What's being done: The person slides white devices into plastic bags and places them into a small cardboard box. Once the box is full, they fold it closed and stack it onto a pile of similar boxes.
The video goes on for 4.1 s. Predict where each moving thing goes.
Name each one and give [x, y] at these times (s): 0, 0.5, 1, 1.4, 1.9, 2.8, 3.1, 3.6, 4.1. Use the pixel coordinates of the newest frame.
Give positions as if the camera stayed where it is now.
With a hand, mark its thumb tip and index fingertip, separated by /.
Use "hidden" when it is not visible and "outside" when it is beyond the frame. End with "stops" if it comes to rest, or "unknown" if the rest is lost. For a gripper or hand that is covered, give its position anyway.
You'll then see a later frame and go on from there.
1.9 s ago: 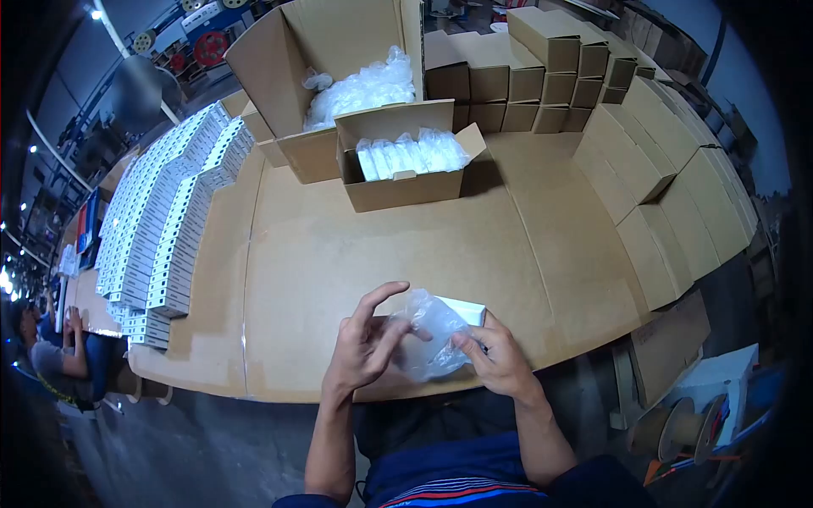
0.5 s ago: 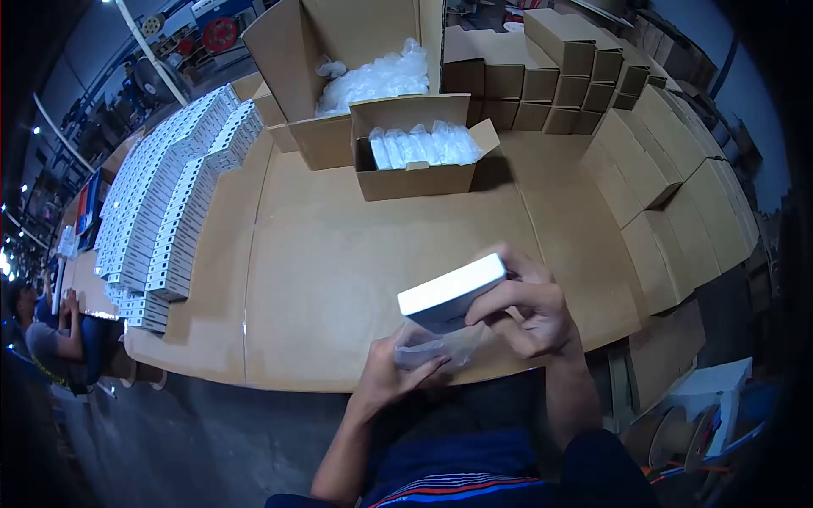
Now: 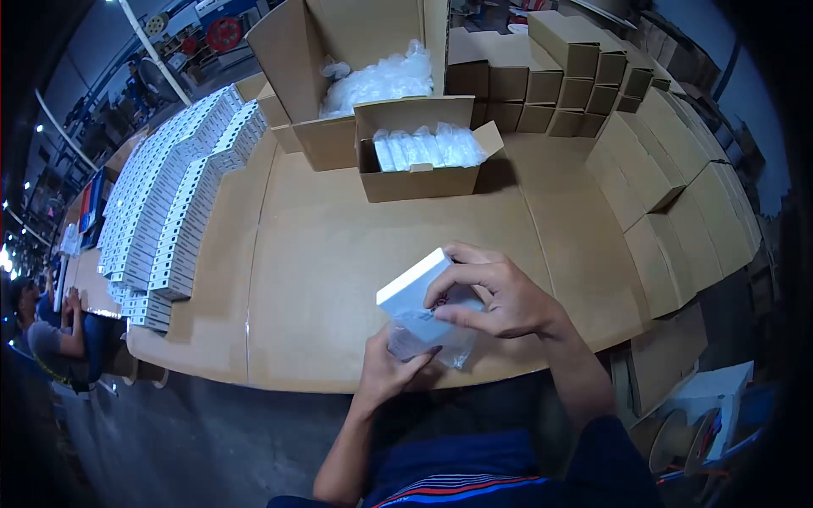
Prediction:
white square device: [423, 300] [431, 293] [423, 308] [437, 318] [440, 324] [434, 329] [440, 319] [436, 324] [399, 273]
clear plastic bag: [434, 335] [431, 335] [426, 327] [436, 316] [432, 325] [426, 326] [427, 319] [432, 325] [391, 274]
left hand: [438, 348]/[423, 321] [438, 345]/[426, 322] [387, 322]/[402, 305] [395, 321]/[401, 295] [418, 327]/[411, 299] [387, 313]/[402, 316] [389, 317]/[377, 306] [423, 337]/[415, 319] [387, 278]/[370, 248]
right hand: [445, 318]/[433, 303] [452, 272]/[456, 259] [466, 280]/[463, 269] [475, 303]/[470, 298] [447, 324]/[450, 305] [452, 336]/[450, 315] [455, 328]/[457, 306] [453, 333]/[451, 311] [441, 280]/[439, 267]

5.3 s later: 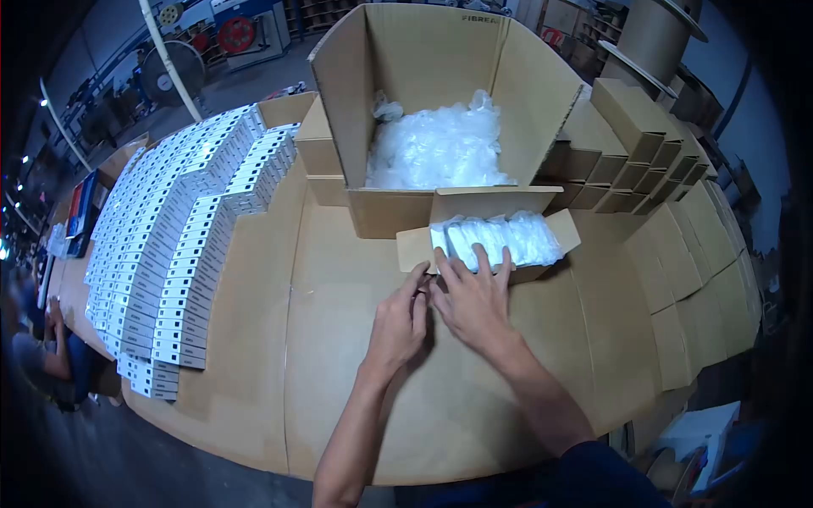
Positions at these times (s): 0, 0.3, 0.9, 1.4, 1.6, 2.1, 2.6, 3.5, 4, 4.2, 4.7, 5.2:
white square device: [440, 243] [459, 247] stops
clear plastic bag: [440, 240] [459, 244] stops
white square device: hidden hidden hidden [207, 176] [204, 181] [197, 194] [468, 111] [462, 111] [482, 83] [488, 95] [524, 272] [531, 405]
clear plastic bag: hidden hidden hidden hidden hidden hidden hidden [434, 129] [451, 117] [440, 106] [489, 262] [504, 436]
left hand: [420, 299]/[424, 265] [400, 317]/[392, 275] [243, 266]/[233, 241] [200, 198]/[190, 167] [192, 197]/[193, 174] [205, 225]/[193, 211] [393, 162]/[394, 150] [437, 104]/[428, 104] [449, 103]/[438, 74] [438, 95]/[425, 95] [462, 266]/[453, 264] [466, 421]/[446, 417]
right hand: [434, 288]/[442, 251] [448, 311]/[441, 257] [364, 265]/[345, 199] [229, 180]/[206, 143] [230, 181]/[203, 146] [209, 206]/[217, 174] [469, 135]/[453, 129] [447, 127]/[452, 126] [473, 104]/[473, 103] [463, 109]/[468, 111] [492, 283]/[496, 277] [531, 422]/[524, 424]

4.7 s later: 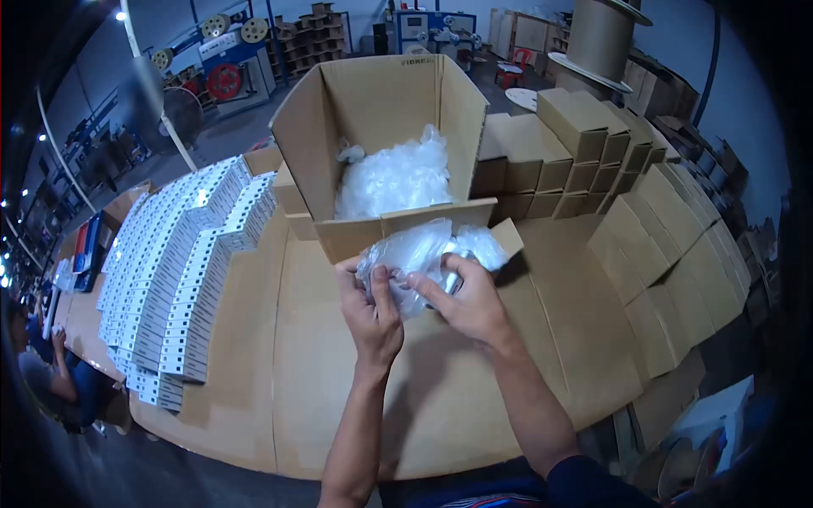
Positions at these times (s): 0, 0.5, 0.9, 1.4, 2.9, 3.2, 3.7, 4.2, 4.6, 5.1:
white square device: [445, 271] [484, 395] [494, 413] [495, 413] [496, 382] [488, 405] [455, 410] [459, 414] [464, 418] [464, 420]
clear plastic bag: [406, 263] [450, 417] [463, 429] [478, 430] [462, 426] [459, 431] [459, 434] [460, 425] stops
left hand: [378, 266]/[375, 267] [403, 398]/[387, 395] [440, 427]/[426, 417] [475, 414]/[469, 418] [471, 438]/[454, 421] [467, 440]/[450, 416] [428, 424]/[438, 407] [424, 422]/[435, 398] [419, 421]/[425, 393] [448, 420]/[454, 412]
right hand: [411, 280]/[422, 277] [484, 410]/[482, 415] [497, 422]/[488, 434] [485, 432]/[486, 425] [515, 400]/[542, 374] [506, 401]/[516, 386] [485, 394]/[485, 382] [496, 405]/[491, 399] [506, 412]/[499, 394] [480, 424]/[479, 420]

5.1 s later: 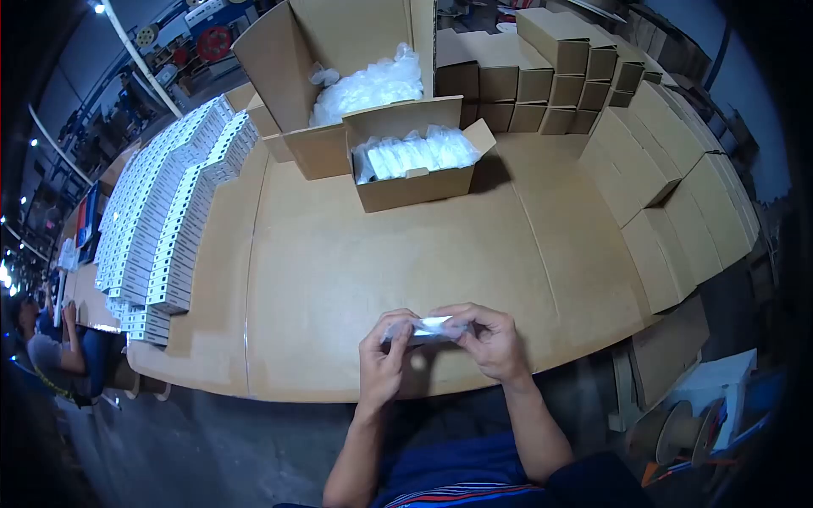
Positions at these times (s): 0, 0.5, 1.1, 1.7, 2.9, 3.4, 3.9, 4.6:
white square device: [431, 329] [431, 332] [445, 333] [416, 323] [369, 155] [365, 168] [372, 166] hidden
clear plastic bag: [426, 330] [422, 329] [441, 334] [408, 324] [369, 151] [365, 165] [372, 163] hidden
small brown cardboard box: [413, 171] [413, 171] [413, 171] [413, 171] [413, 171] [413, 171] [417, 165] [457, 247]
left hand: [408, 325]/[417, 317] [388, 315]/[400, 327] [431, 344]/[433, 319] [403, 332]/[391, 298] [379, 178]/[351, 153] [383, 188]/[351, 154] [391, 185]/[353, 146] [432, 267]/[393, 217]
right hand: [446, 334]/[443, 326] [443, 342]/[444, 317] [452, 344]/[452, 320] [442, 331]/[442, 319] [362, 169]/[365, 154] [351, 190]/[370, 155] [450, 180]/[468, 146] [481, 265]/[520, 221]

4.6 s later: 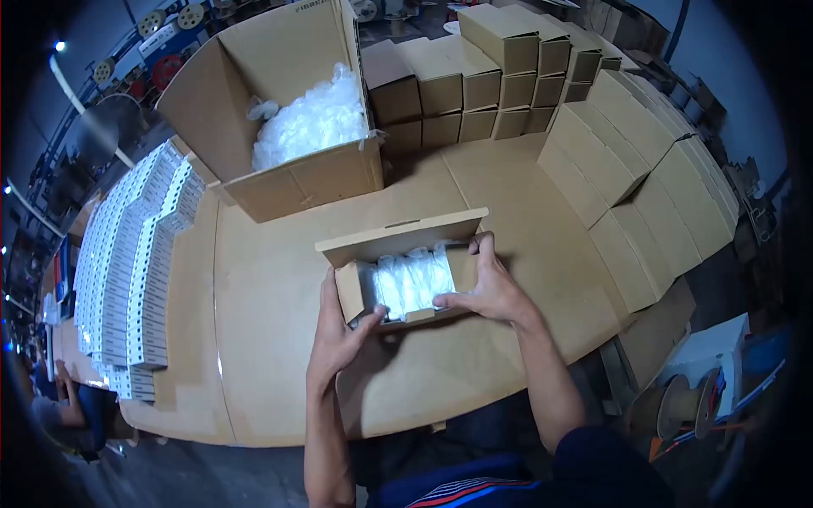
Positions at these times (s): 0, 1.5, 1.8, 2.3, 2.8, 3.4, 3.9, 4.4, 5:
left hand: [383, 312]/[337, 264] [384, 329]/[383, 310] [410, 331]/[411, 310] [413, 332]/[402, 323] [415, 338]/[411, 330] [415, 331]/[408, 323] [408, 329]/[405, 329] [418, 330]/[396, 318] [403, 319]/[378, 295]
right hand: [434, 304]/[472, 249] [483, 303]/[484, 294] [484, 297]/[488, 291] [471, 311]/[472, 300] [446, 324]/[442, 308] [438, 329]/[439, 320] [435, 320]/[446, 320] [431, 322]/[451, 305] [439, 317]/[464, 254]

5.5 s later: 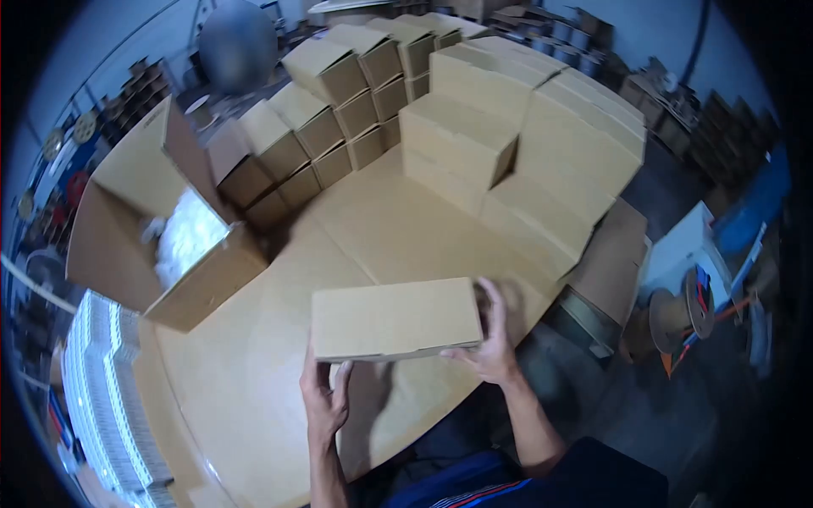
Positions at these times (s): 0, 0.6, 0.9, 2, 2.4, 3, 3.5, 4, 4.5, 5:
small brown cardboard box: [396, 320] [558, 205] [554, 196] [540, 206] stops
small brown cardboard box: [324, 69] [324, 69] [324, 69] [324, 69] [320, 65] [305, 70] [316, 373] [317, 386] [323, 402] [317, 406]
left hand: [347, 365]/[323, 330] [528, 207]/[523, 154] [509, 189]/[519, 148] [333, 126]/[309, 93] [304, 72]/[303, 78] [266, 24]/[276, 23] [326, 331]/[316, 255] [283, 448]/[251, 393] [250, 416]/[256, 413] [237, 421]/[223, 407]
right hand: [438, 355]/[481, 279] [579, 248]/[614, 222] [577, 241]/[612, 216] [355, 135]/[360, 100] [324, 89]/[340, 51] [289, 138]/[328, 73] [362, 375]/[321, 280] [373, 399]/[359, 333] [382, 411]/[356, 346] [372, 421]/[355, 333]

